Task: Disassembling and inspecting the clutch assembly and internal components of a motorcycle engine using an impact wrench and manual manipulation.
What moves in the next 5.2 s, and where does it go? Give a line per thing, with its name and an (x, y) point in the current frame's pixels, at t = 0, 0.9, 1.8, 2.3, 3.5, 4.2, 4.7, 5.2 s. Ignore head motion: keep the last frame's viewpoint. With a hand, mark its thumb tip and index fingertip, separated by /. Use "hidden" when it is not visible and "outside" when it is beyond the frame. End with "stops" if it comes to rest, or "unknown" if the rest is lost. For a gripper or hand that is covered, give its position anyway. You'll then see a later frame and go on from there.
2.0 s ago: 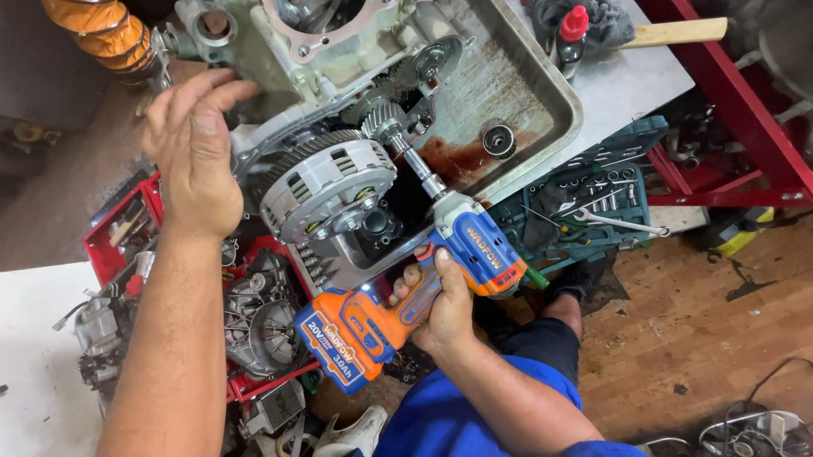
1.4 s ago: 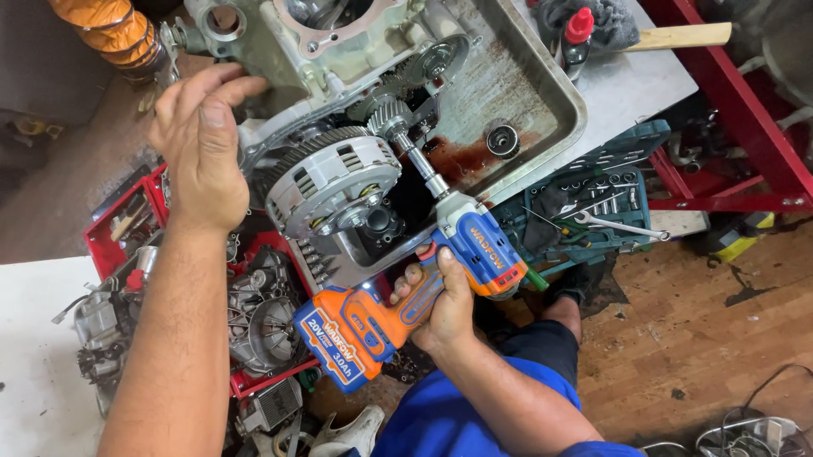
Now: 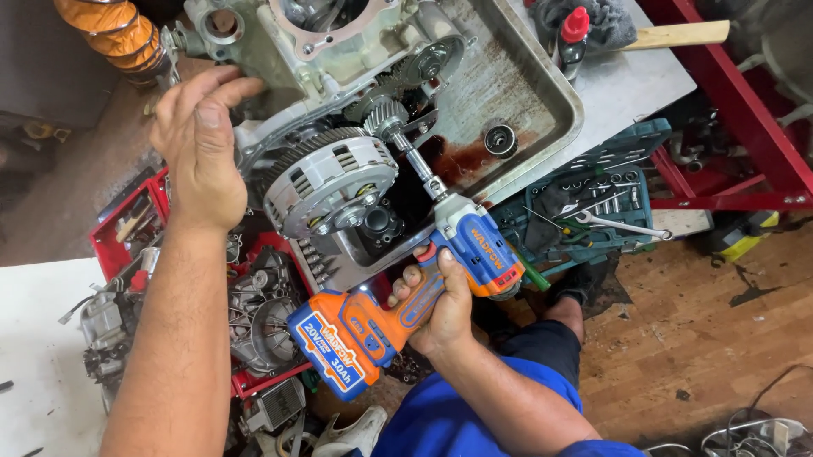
orange and blue impact wrench: (426, 287) (425, 288) (433, 292) (445, 285) (482, 304) (517, 298) (522, 314) (587, 296)
long chrome socket: (417, 163) (416, 165) (417, 164) (418, 163) (434, 197) (441, 210) (474, 194) (564, 156)
small metal nut: hidden hidden hidden hidden (402, 180) (400, 203) hidden hidden
left hand: (211, 110)/(259, 84) (207, 112)/(260, 87) (199, 131)/(182, 82) (430, 194)/(398, 158) (410, 194)/(404, 177) (389, 196)/(395, 194) (270, 315)/(270, 313) (358, 261)/(350, 246)
right hand: (445, 253)/(420, 258) (444, 254)/(420, 259) (448, 259)/(424, 256) (450, 260)/(433, 260) (495, 283)/(458, 275) (511, 293)/(477, 280) (534, 315)/(489, 295) (605, 301)/(558, 270)

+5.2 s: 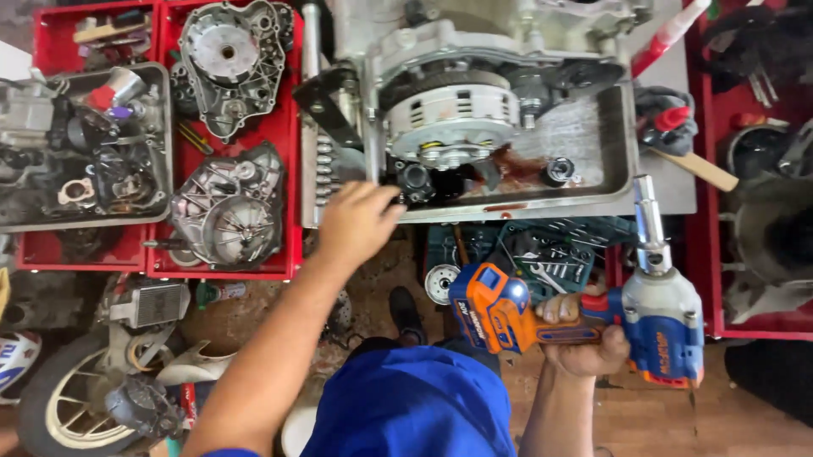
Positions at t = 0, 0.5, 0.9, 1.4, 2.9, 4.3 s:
orange and blue impact wrench: (603, 324) (696, 321) (730, 308) (777, 279) (753, 194) (755, 194)
long chrome socket: (648, 213) (691, 205) (704, 196) (767, 144) (784, 50) hidden
flat dark metal plate: (488, 173) (496, 149) (503, 146) hidden (486, 195) hidden
left hand: (399, 207)/(395, 190) (480, 188)/(502, 171) (497, 182)/(513, 173) (518, 177)/(515, 185) (499, 206)/(491, 208) (441, 215)/(448, 216)
right hand: (617, 333)/(589, 295) (704, 330)/(666, 292) (731, 320)/(690, 285) (755, 282)/(712, 268) (724, 189)/(729, 187) (736, 190)/(792, 156)

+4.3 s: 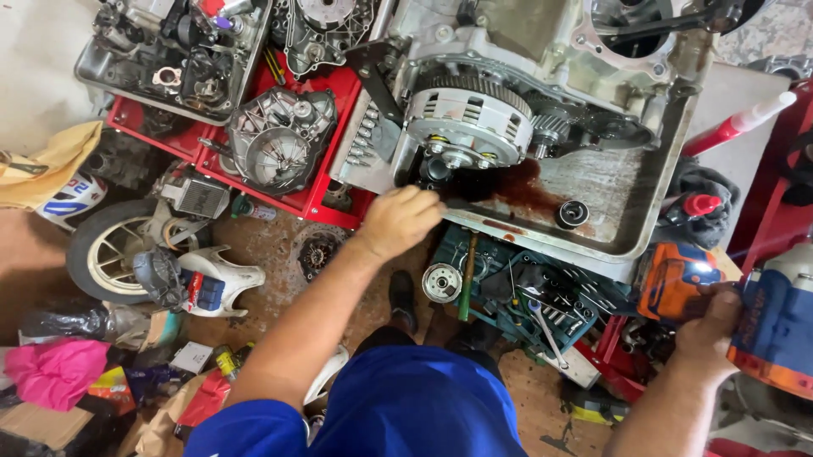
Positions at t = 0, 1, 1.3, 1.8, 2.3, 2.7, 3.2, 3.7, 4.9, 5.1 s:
orange and blue impact wrench: (743, 305) (746, 309) (737, 299) (732, 291) (724, 285) (724, 284) (750, 296) (745, 290) (737, 275) (737, 275)
grey rag: (701, 203) (701, 203) (701, 203) (715, 200) (732, 196) (771, 171) (771, 180) (754, 189) (495, 347) (471, 330)
long chrome socket: hidden outside outside (777, 155) (768, 153) (770, 157) (777, 156) (784, 155) hidden hidden
left hand: (439, 206)/(444, 209) (298, 185)/(302, 165) (572, 264)/(586, 249) (713, 209)/(694, 199) (743, 194)/(730, 183) (802, 122)/(779, 121) outside (727, 169)/(731, 143) (483, 360)/(508, 356) (449, 358)/(459, 356)
right hand: (728, 293)/(795, 280) (716, 288)/(746, 281) (698, 274)/(716, 261) (703, 273)/(715, 258) (698, 266)/(715, 252) (686, 271)/(693, 258) (714, 288)/(741, 262) (705, 284)/(716, 270) (521, 351)/(509, 356) (476, 349)/(472, 339)

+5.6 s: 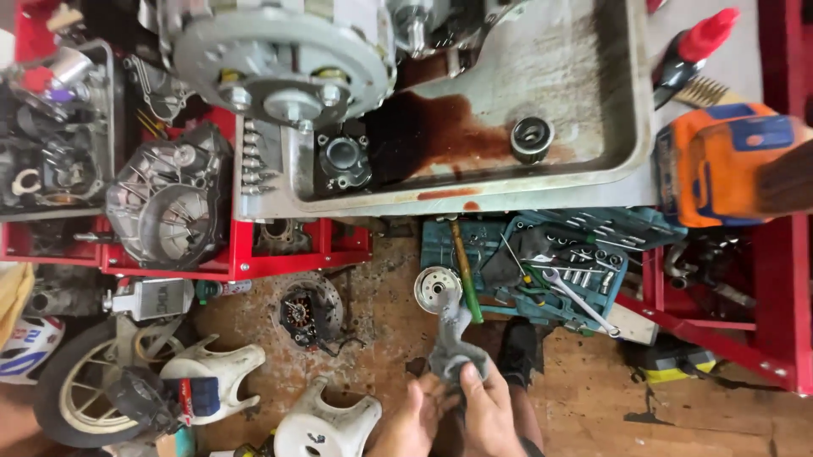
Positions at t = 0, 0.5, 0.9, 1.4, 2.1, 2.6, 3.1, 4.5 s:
grey rag: (455, 349) (481, 365) (473, 324) (422, 329) (290, 427) (274, 419) (256, 421) (209, 323)
left hand: (410, 383)/(455, 362) (478, 420)/(518, 418) (446, 364)/(477, 362) (397, 366)/(405, 366) (259, 444)/(264, 451) (209, 447)/(239, 448) outside/(218, 456) (108, 331)/(150, 329)
right hand: (469, 369)/(456, 350) (515, 351)/(506, 359) outside/(466, 370) (482, 411)/(482, 376) (647, 455)/(643, 454) (635, 411)/(638, 407) (640, 422)/(642, 436) (608, 398)/(609, 419)

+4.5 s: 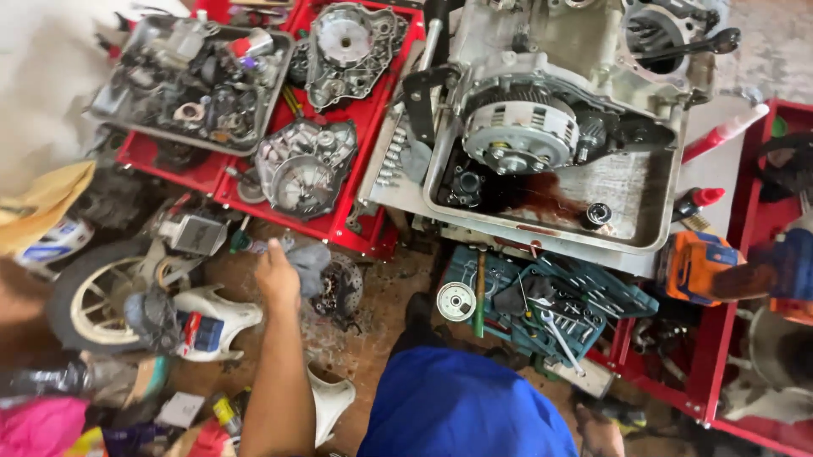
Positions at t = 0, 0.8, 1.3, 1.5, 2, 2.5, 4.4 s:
orange and blue impact wrench: (750, 269) (750, 269) (750, 269) (750, 269) (750, 269) (768, 266) (787, 278)
grey rag: (305, 264) (300, 159) (318, 163) stops
left hand: (271, 243)/(284, 252) (286, 146)/(278, 138) (324, 201)/(312, 185) (337, 253)/(325, 235) (407, 318)/(396, 298) (677, 258)/(690, 239) (801, 227)/outside
right hand: (579, 404)/(574, 421) (520, 420)/(521, 432) (539, 385)/(539, 392) (560, 377)/(558, 381) (620, 359)/(617, 355) (704, 293)/(778, 290) (731, 258)/(779, 264)

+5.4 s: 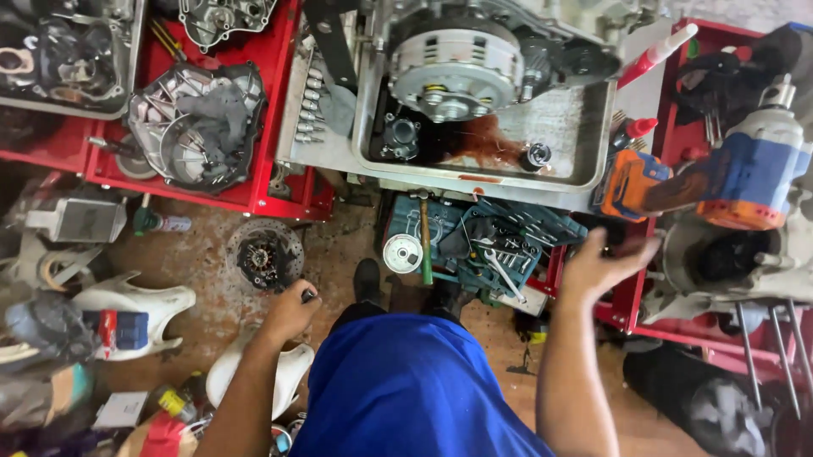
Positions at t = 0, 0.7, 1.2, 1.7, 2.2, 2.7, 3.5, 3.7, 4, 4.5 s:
orange and blue impact wrench: (711, 178) (711, 178) (711, 178) (711, 178) (711, 178) (711, 178) (711, 178) (711, 178) (696, 159) (573, 294)
long chrome socket: (307, 296) (307, 277) (425, 271) hidden hidden hidden hidden hidden hidden hidden
short chrome socket: hidden hidden hidden hidden hidden hidden hidden (459, 222) (429, 269) (389, 265)
left hand: (322, 302)/(318, 296) (319, 288)/(317, 284) (415, 282)/(418, 275) (486, 279)/(503, 265) (479, 253)/(480, 252) (479, 224)/(478, 223) (483, 222)/(484, 217) (455, 225)/(458, 223) (426, 263)/(434, 260) (377, 251)/(394, 254)
right hand: (593, 235)/(650, 241) (487, 355)/(505, 356) (496, 289)/(502, 286) (495, 281)/(500, 277) (515, 264)/(520, 268) (512, 266)/(521, 262) (554, 258)/(570, 257) (631, 225)/(654, 230) (681, 164)/(680, 177) (556, 295)/(569, 287)

